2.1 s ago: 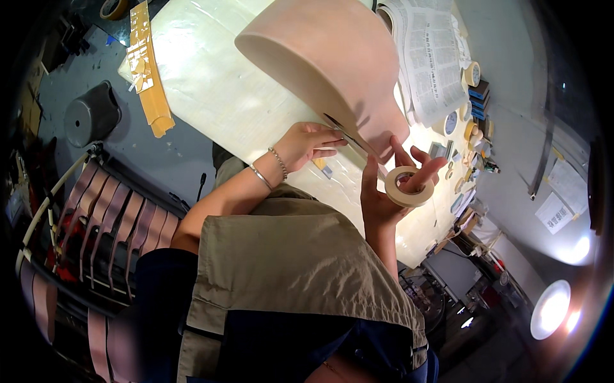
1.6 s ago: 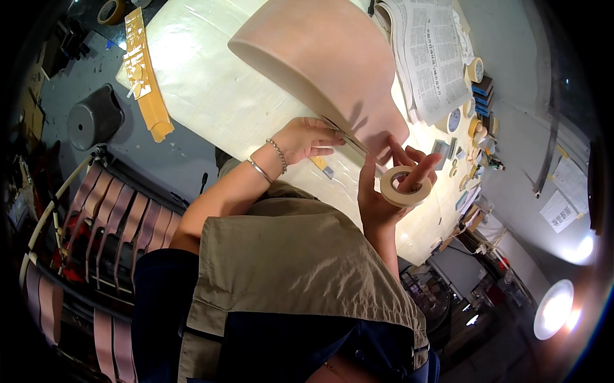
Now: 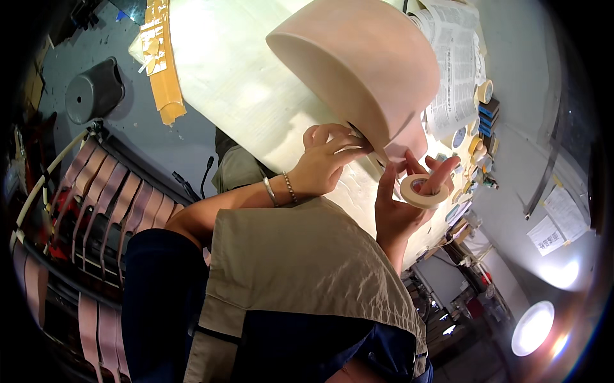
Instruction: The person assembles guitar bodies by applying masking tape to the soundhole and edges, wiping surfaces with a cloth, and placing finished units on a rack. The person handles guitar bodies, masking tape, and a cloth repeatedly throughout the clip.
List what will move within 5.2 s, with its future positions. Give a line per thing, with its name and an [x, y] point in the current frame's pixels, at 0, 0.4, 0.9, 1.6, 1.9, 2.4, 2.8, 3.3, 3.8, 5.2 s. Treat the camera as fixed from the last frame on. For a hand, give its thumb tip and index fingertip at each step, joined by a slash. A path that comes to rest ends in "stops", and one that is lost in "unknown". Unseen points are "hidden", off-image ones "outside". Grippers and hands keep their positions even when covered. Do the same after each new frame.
pink wooden ukulele: [365, 81] [335, 72] [327, 76] [305, 65] [297, 64] [294, 71] [294, 68] [294, 66] [305, 44] [270, 34]
narrow cream masking tape roll: [424, 191] [398, 190] [392, 184] [405, 211] [402, 208] [401, 207] [401, 207] [403, 207] [387, 209] [394, 230]
left hand: [341, 159]/[367, 152] [336, 160]/[362, 152] [340, 150]/[362, 149] [322, 127]/[347, 134] [325, 137]/[354, 142] [333, 153]/[369, 153] [345, 169]/[382, 171] [389, 192]/[405, 190] [389, 185]/[385, 178] [342, 136]/[364, 124]
right hand: [391, 166]/[456, 157] [381, 170]/[426, 176] [370, 161]/[417, 165] [402, 205]/[414, 203] [399, 198]/[411, 198] [396, 196]/[410, 197] [395, 195]/[409, 196] [396, 193]/[412, 195] [386, 199]/[391, 203] [365, 184]/[380, 179]

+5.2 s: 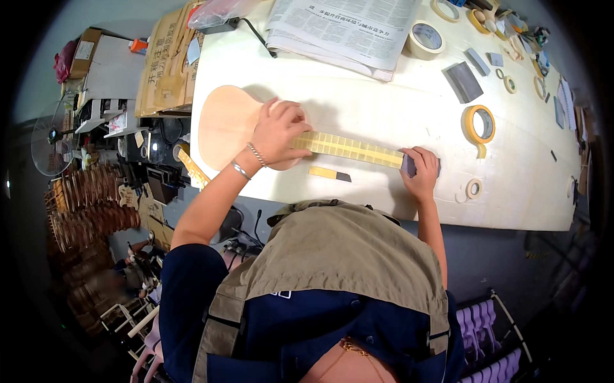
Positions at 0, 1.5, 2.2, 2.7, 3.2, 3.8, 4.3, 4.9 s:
pink wooden ukulele: [257, 129] [270, 119] [203, 327] [180, 359] [182, 348] stops
pink wooden ukulele: hidden hidden [207, 372] [207, 372] [207, 372] [198, 373] [214, 239] [262, 121]
left hand: [307, 151]/[309, 130] [412, 169]/[386, 169] [139, 357]/[134, 341] outside [161, 380]/outside outside [253, 235]/[244, 212] [369, 89]/[370, 72]
right hand: [405, 166]/[406, 150] [455, 152]/[450, 147] [308, 157]/[293, 144] [227, 207]/[217, 202] [210, 227]/[203, 217] [235, 227]/[224, 227] [319, 223]/[301, 213] [373, 152]/[379, 144]

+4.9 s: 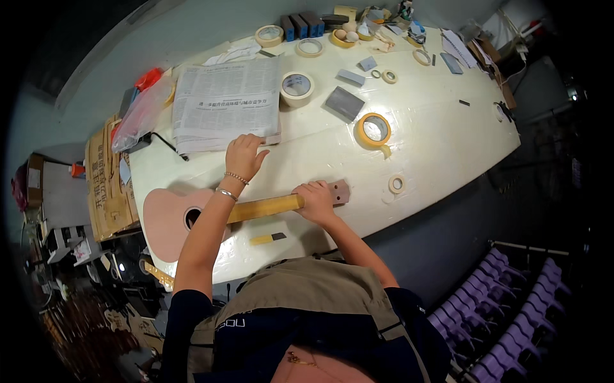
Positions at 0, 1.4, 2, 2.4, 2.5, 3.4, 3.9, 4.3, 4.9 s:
pink wooden ukulele: [200, 216] [207, 219] [190, 225] [190, 225] [190, 225] [203, 218] stops
newspaper sheet: [228, 101] [231, 80] [242, 178] [256, 222] [263, 233] [198, 224] [198, 220] stops
left hand: [268, 156]/[263, 142] [209, 86]/[215, 90] [264, 237]/[277, 228] [270, 251]/[249, 220] [265, 254]/[249, 227] [198, 225]/[188, 184] [197, 225]/[196, 207] [211, 237]/[204, 224] [203, 222]/[205, 225]
right hand: [295, 205]/[296, 197] [298, 206]/[297, 195] [285, 192]/[285, 186] [258, 242]/[252, 235] [262, 245]/[254, 235] [263, 193]/[270, 195] unknown

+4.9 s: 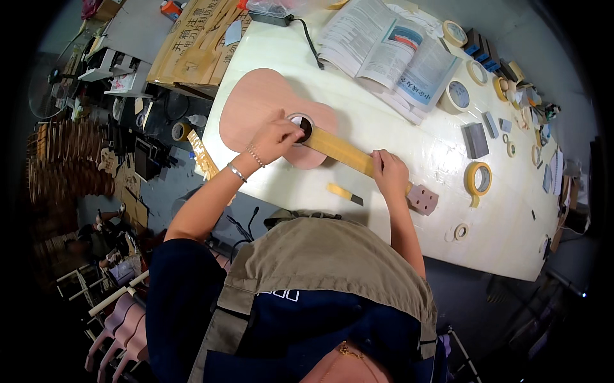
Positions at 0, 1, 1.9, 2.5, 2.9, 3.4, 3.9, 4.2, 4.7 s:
pink wooden ukulele: [301, 129] [304, 131] [297, 130] [382, 151] [408, 166] [411, 172] stops
narrow cream masking tape roll: [461, 231] [461, 231] [461, 231] [461, 245] [426, 248] [428, 237] [471, 255] [482, 241] [479, 243]
left hand: [299, 136]/[295, 139] [295, 137]/[298, 128] [350, 162]/[366, 144] [295, 119]/[303, 120] [345, 157]/[353, 169] [377, 215]/[377, 208] [295, 157]/[294, 158] [285, 138]/[286, 139] [282, 137]/[277, 136]
right hand: [375, 152]/[378, 158] [376, 153]/[379, 160] [414, 223]/[415, 224] [459, 249]/[457, 245] [407, 245]/[416, 234] [398, 221]/[418, 220] [462, 245]/[487, 243] [476, 235]/[494, 236] [472, 238]/[491, 239]

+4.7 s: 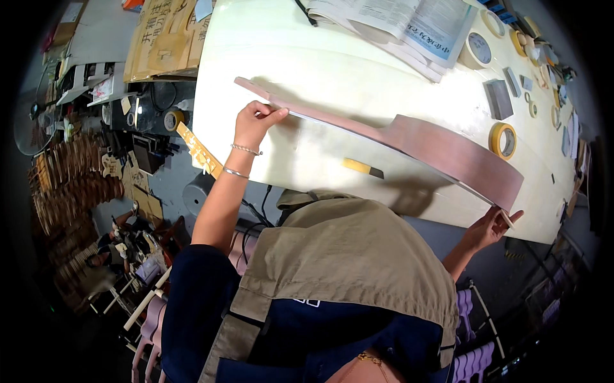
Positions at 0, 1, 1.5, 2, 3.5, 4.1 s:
pink wooden ukulele: [434, 144] [429, 142] [425, 140] [423, 135] [515, 102] [524, 118]
narrow cream masking tape roll: [507, 218] [501, 215] [501, 215] [493, 205] [554, 306] [551, 320]
left hand: [282, 111]/[276, 110] [307, 135]/[334, 123] [368, 147]/[381, 143] [392, 157]/[406, 159] [395, 211]/[428, 259] [396, 261]/[413, 287]
right hand: [499, 212]/[517, 212] [487, 199]/[510, 205] [488, 198]/[510, 207] [479, 187]/[498, 197] [532, 250]/[556, 254] unknown

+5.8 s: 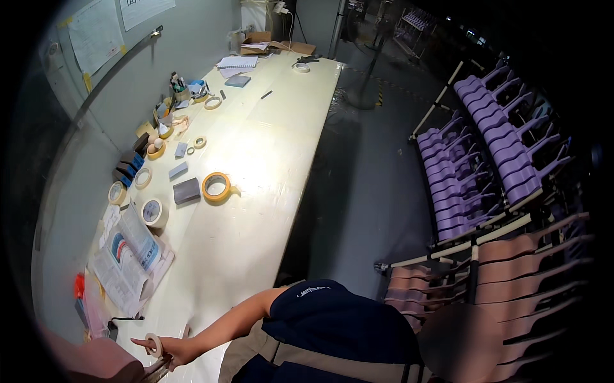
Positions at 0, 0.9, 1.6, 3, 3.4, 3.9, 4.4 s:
pink wooden ukulele: [104, 360] [184, 326] [188, 326] [193, 329] [191, 330] [188, 328] [184, 330]
narrow cream masking tape roll: [153, 346] [215, 282] [228, 283] [274, 221] [273, 223] [269, 226] [303, 238]
left hand: outside [218, 336]/[203, 332] [208, 342]/[204, 338] [224, 332]/[210, 315] [237, 314]/[229, 289] [243, 264]/[240, 256] [245, 263]/[245, 257]
right hand: [175, 368]/[135, 340] [216, 303]/[196, 276] [225, 293]/[209, 279] [264, 231]/[260, 214] [263, 233]/[259, 216] [259, 236]/[254, 218] [286, 241]/[295, 226]

